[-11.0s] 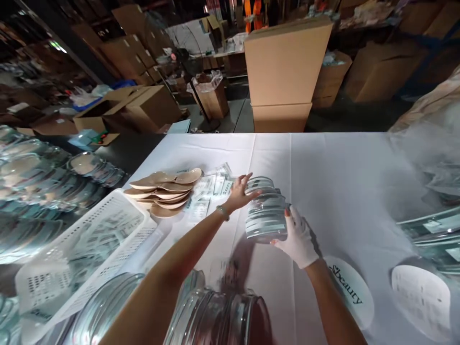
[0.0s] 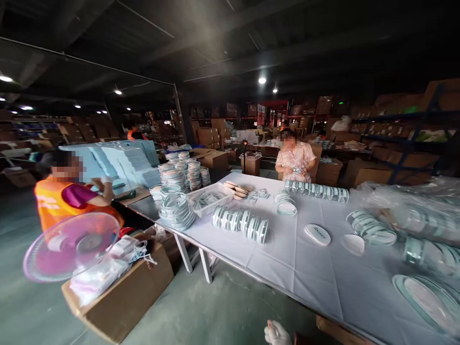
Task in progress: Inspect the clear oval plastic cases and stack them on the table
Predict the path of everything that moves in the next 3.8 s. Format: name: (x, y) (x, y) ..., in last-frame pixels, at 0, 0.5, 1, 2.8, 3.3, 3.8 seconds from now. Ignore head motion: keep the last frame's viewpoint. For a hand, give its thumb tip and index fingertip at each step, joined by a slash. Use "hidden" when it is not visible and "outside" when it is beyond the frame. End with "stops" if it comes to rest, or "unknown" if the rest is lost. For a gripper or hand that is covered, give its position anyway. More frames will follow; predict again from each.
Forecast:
bunch of clear oval plastic cases: (259, 230) (260, 226) (278, 217) (261, 203) (263, 203) (271, 199)
right hand: (265, 299)/(265, 300) (264, 231)/(270, 232) (288, 224)/(284, 230) (271, 212)/(276, 207) (269, 216)/(271, 208) (281, 212)/(275, 207)

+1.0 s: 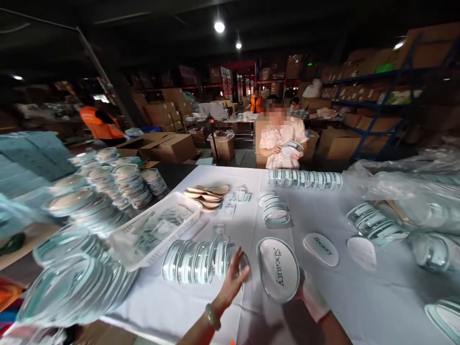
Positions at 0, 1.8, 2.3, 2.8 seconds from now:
bunch of clear oval plastic cases: (277, 269) (244, 307) (249, 295) (261, 239)
right hand: (290, 263)/(284, 268) (267, 284)/(272, 256) (265, 296)/(263, 255) (278, 246)/(266, 236)

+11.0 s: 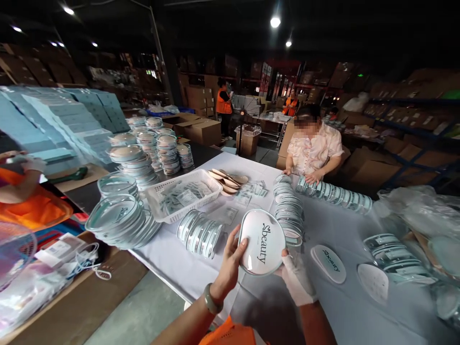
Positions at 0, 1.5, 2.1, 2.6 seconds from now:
bunch of clear oval plastic cases: (262, 241) (264, 259) (266, 256) (274, 252)
right hand: (281, 245)/(270, 241) (285, 258)/(283, 250) (288, 262)/(285, 253) (291, 267)/(299, 250)

